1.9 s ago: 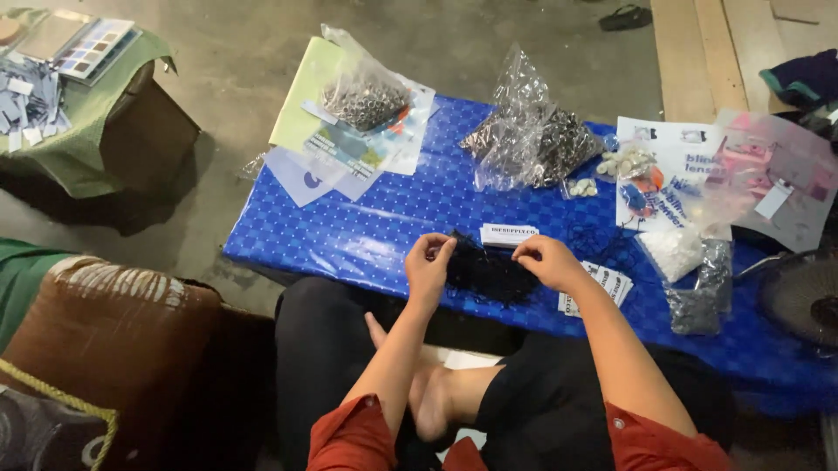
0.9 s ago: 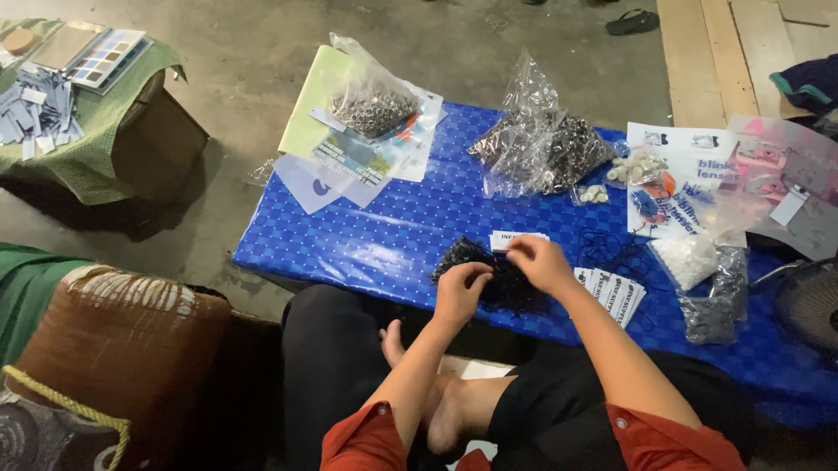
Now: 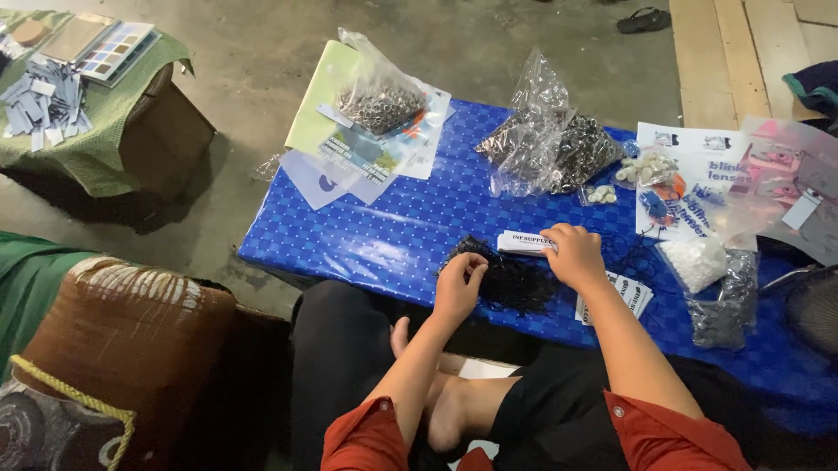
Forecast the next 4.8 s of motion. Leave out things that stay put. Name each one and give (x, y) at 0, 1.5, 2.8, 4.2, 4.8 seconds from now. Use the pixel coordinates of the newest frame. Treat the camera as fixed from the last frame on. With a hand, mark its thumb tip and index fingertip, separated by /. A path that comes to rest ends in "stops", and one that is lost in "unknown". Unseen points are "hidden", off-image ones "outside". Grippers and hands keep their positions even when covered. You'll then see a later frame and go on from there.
white printed hang tag: (526, 241) (530, 271) (530, 278) (533, 306) (520, 319)
left hand: (482, 266)/(485, 264) (492, 257)/(494, 257) (503, 266)/(501, 250) (518, 297)/(521, 288) (526, 297)/(529, 292)
right hand: (545, 250)/(542, 236) (543, 285)/(532, 264) (534, 291)/(525, 269) (577, 252)/(575, 256) (632, 241)/(628, 247)

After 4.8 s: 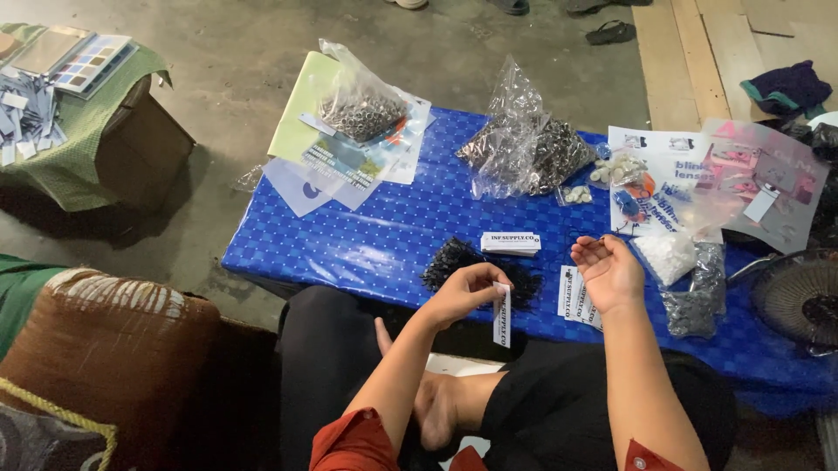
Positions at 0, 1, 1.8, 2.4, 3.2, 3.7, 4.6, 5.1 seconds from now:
white printed hang tag: (503, 314) (499, 305) (511, 310) (620, 255) (594, 295) (594, 296) (597, 288) (597, 288)
left hand: (508, 292)/(511, 288) (500, 287)/(505, 273) (508, 289)/(515, 265) (491, 274)/(497, 265) (492, 278)/(499, 269) (479, 270)/(487, 260) (462, 287)/(465, 283) (474, 270)/(473, 265)
right hand: (606, 238)/(602, 243) (511, 274)/(504, 280) (507, 278)/(511, 278) (637, 235)/(641, 226) (581, 272)/(585, 265) (587, 267)/(588, 263) (521, 280)/(523, 279) (518, 276)/(522, 278)

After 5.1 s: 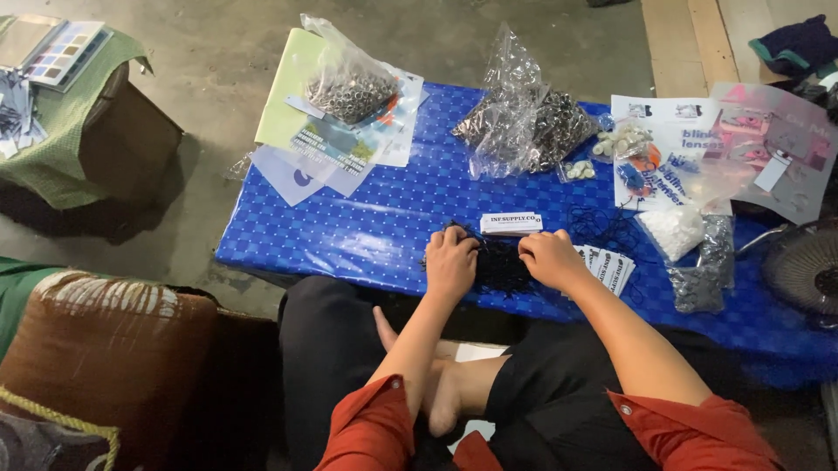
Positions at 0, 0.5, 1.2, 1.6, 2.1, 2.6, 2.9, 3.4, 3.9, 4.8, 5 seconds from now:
white printed hang tag: (512, 222) (512, 222) (512, 222) (512, 222) (512, 222) (512, 222) (512, 222) (515, 222) (514, 220) (485, 241) (492, 250)
left hand: (475, 253)/(473, 248) (490, 255)/(489, 249) (450, 237)/(445, 234) (456, 252)/(465, 229) (497, 260)/(499, 255) (484, 253)/(485, 251) (484, 254)/(485, 251) (479, 253)/(480, 249) (477, 246)/(476, 245) (470, 240)/(469, 241) (476, 244)/(471, 246)
right hand: (520, 257)/(524, 259) (502, 256)/(498, 220) (543, 220)/(536, 224) (528, 233)/(516, 228) (506, 254)/(497, 238) (530, 226)/(525, 209) (533, 223)/(530, 213) (529, 229)/(532, 218) (527, 230)/(527, 216) (511, 245)/(502, 238) (515, 260)/(505, 254)

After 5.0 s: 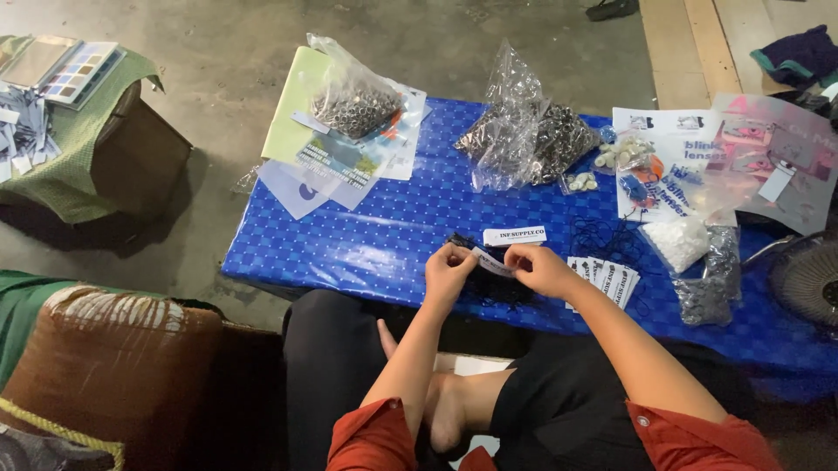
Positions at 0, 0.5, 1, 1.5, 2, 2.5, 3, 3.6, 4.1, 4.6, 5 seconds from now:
white printed hang tag: (491, 263) (511, 285) (507, 287) (509, 281) (509, 288) (514, 291) (513, 298) (515, 285) (563, 249) (620, 267) (602, 287)
left hand: (475, 258)/(471, 259) (501, 273)/(498, 265) (500, 276)/(492, 263) (510, 272)/(504, 265) (509, 269)/(503, 266) (517, 275)/(514, 264) (522, 282)/(526, 261) (512, 275)/(514, 243) (515, 273)/(513, 241) (503, 272)/(510, 261) (501, 274)/(509, 260)
right hand: (514, 273)/(505, 267) (501, 267)/(497, 271) (500, 268)/(499, 267) (508, 262)/(509, 264) (586, 207)/(583, 209) (609, 204)/(604, 205) (580, 211)/(578, 208) (522, 247)/(518, 251) (571, 221)/(574, 218) (627, 246)/(629, 244) (599, 266)/(600, 261)

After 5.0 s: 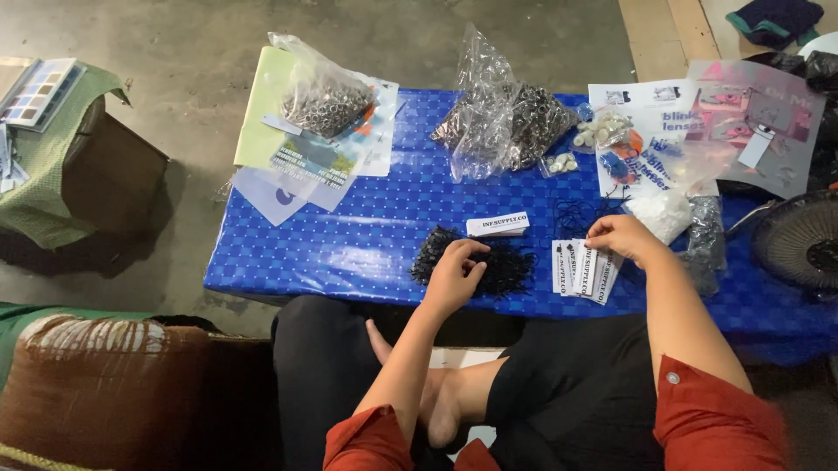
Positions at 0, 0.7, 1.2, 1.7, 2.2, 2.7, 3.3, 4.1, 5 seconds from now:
left hand: (483, 265)/(490, 250) (463, 254)/(467, 241) (457, 274)/(456, 270) (468, 287)/(468, 279) (468, 274)/(468, 271) (470, 263)/(472, 259) (419, 228)/(420, 227) (483, 267)/(483, 261) (465, 259)/(468, 255)
right hand: (583, 247)/(584, 241) (579, 248)/(581, 241) (585, 220)/(586, 217) (574, 221)/(572, 220) (517, 235)/(515, 232) (482, 272)/(471, 240) (499, 247)/(493, 241) (490, 260)/(481, 246) (532, 229)/(521, 214)

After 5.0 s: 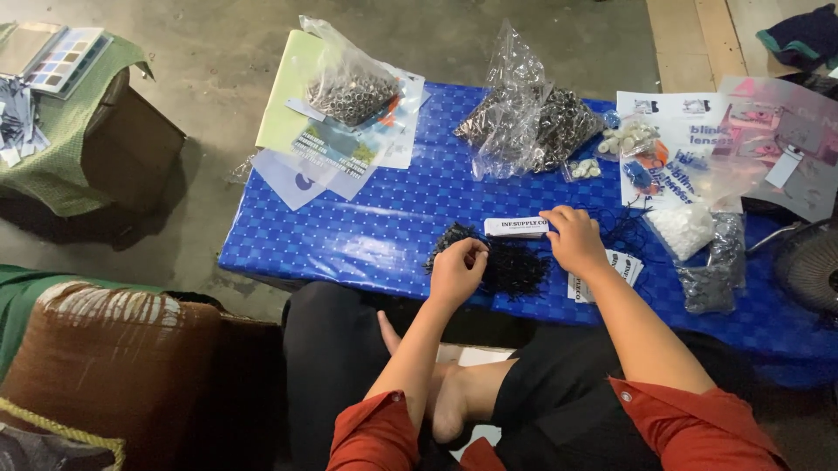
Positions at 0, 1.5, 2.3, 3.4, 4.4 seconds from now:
white printed hang tag: (516, 226) (493, 234) (511, 250) (519, 248) (534, 253)
left hand: (484, 256)/(487, 253) (465, 244)/(464, 245) (491, 255)/(487, 242) (477, 241)/(472, 239) (424, 216)/(421, 218)
right hand: (551, 231)/(541, 216) (524, 232)/(515, 224) (525, 272)/(527, 242) (531, 255)/(520, 248) (530, 262)/(522, 249)

